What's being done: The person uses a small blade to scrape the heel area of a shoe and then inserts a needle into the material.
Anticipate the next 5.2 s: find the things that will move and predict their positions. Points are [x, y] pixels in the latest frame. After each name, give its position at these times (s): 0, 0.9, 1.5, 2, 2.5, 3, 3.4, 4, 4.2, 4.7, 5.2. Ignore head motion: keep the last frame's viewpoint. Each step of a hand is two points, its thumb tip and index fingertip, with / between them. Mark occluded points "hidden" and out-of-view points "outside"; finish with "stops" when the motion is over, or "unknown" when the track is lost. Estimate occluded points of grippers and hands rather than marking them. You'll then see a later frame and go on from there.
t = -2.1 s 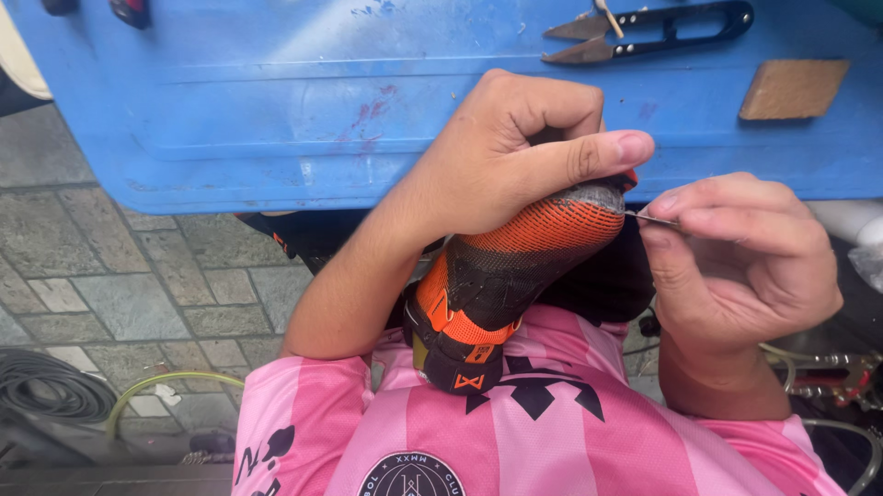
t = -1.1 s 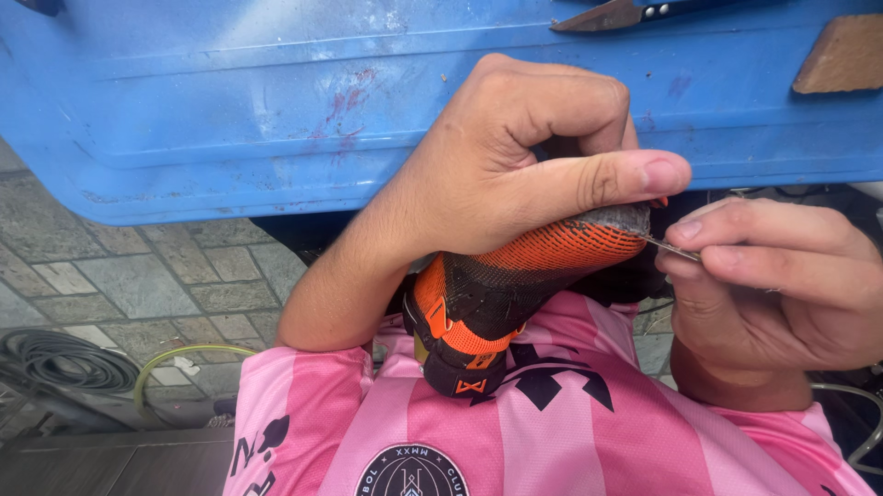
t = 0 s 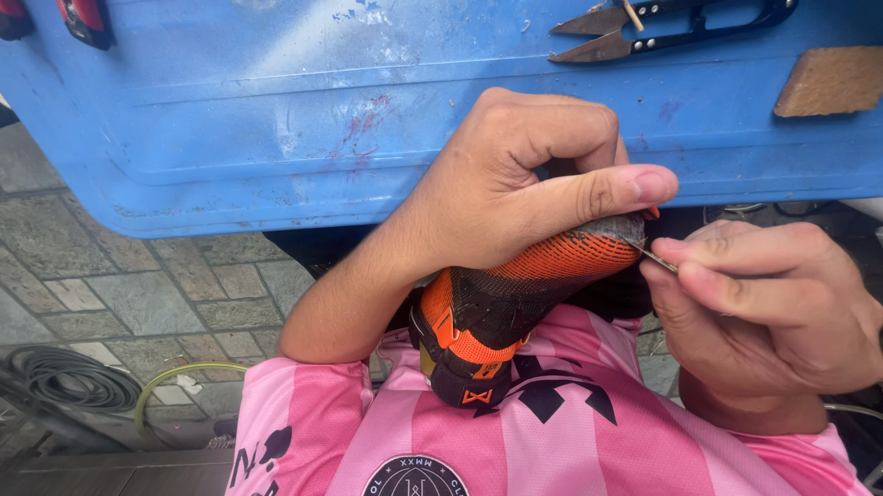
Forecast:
small metal blade with taped grip: [666, 265] [640, 251] [647, 254] [687, 251] [709, 277] [681, 265] [673, 263] [675, 262] [671, 263] [678, 263] [784, 218]
left hand: [661, 188]/[591, 199] [642, 175]/[599, 191] [649, 182]/[606, 195] [663, 177]/[605, 196] [641, 172]/[604, 188] [640, 174]/[608, 190] [641, 174]/[605, 187] [650, 172]/[610, 187] [644, 176]/[608, 187] [652, 184]/[611, 190] [634, 234]/[611, 201]
right hand: [654, 258]/[703, 259] [626, 261]/[666, 258] [628, 265]/[678, 269] [682, 263]/[743, 244] [666, 263]/[691, 234] [652, 252]/[680, 219] [646, 251]/[671, 219] [649, 244]/[671, 216] [644, 241]/[670, 217] [648, 238]/[682, 211] [738, 206]/[743, 190]

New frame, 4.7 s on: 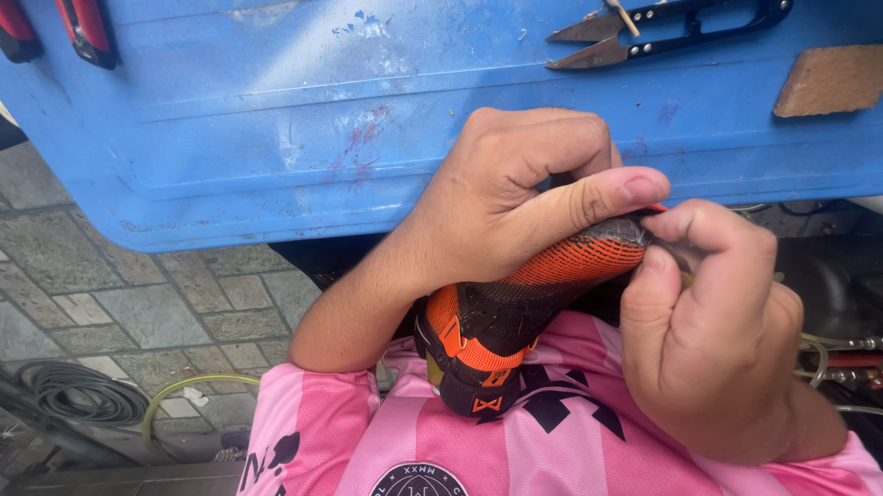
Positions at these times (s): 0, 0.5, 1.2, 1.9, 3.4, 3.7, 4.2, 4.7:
orange and black shoe: [519, 296] [521, 298] [556, 298] [559, 336] [551, 328] stops
small metal blade with taped grip: [683, 267] [790, 222] [815, 163] [781, 195] [699, 283] [683, 314] [713, 288] [683, 323]
left hand: [656, 190]/[615, 196] [638, 240]/[615, 206] [703, 174]/[631, 190] [687, 286]/[695, 269] [693, 273]/[621, 286] [698, 279]/[626, 283] [694, 279]/[632, 280] [695, 286]/[640, 285]
right hand: [653, 242]/[686, 215] [744, 210]/[748, 194] [720, 146]/[792, 155] [736, 223]/[760, 207] [656, 313]/[698, 289] [659, 332]/[690, 288] [653, 331]/[665, 298] [661, 341]/[677, 297]

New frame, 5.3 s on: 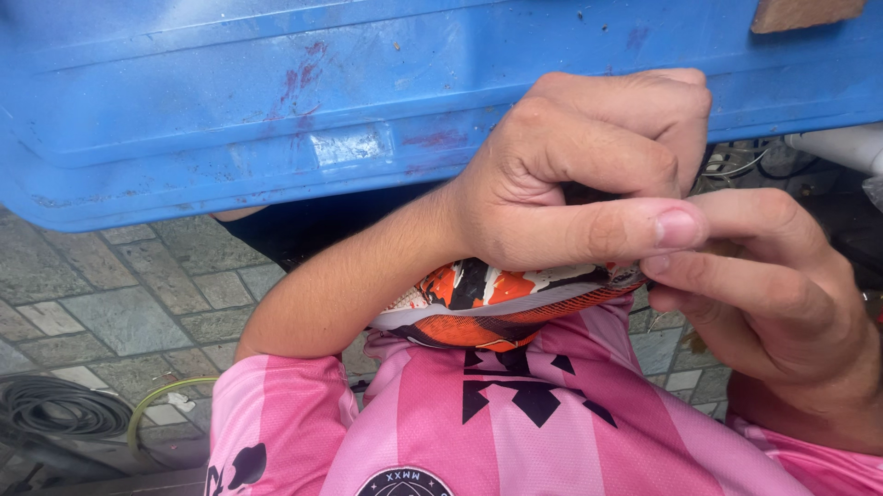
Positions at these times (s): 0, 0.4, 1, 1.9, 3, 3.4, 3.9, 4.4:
small metal blade with taped grip: hidden hidden [679, 282] hidden [695, 274] [692, 273] [689, 270] [685, 268]
left hand: [686, 232]/[631, 239] [686, 232]/[627, 240] [671, 234]/[624, 240] [668, 231]/[633, 244] [663, 244]/[628, 248] [665, 237]/[633, 246] [668, 259]/[639, 259] [669, 266]/[639, 258]
right hand: [643, 289]/[662, 260] [632, 289]/[670, 260] [646, 307]/[675, 248] [632, 282]/[659, 246] [650, 310]/[666, 244] [645, 295]/[647, 255] [628, 286]/[656, 254] [636, 280]/[662, 240]

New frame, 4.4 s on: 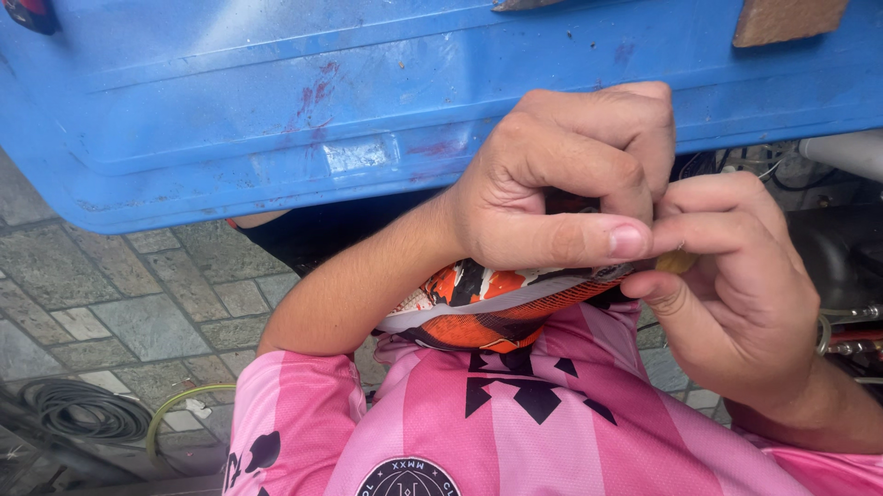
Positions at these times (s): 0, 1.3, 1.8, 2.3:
small metal blade with taped grip: [671, 262] [668, 267] [672, 286] [823, 173]
left hand: [639, 248]/[618, 246] [632, 246]/[620, 241] [642, 253]/[628, 248] [669, 221]/[626, 223]
right hand: [625, 274]/[648, 236] [617, 276]/[643, 243] [625, 306]/[654, 245] [863, 173]/[798, 163]

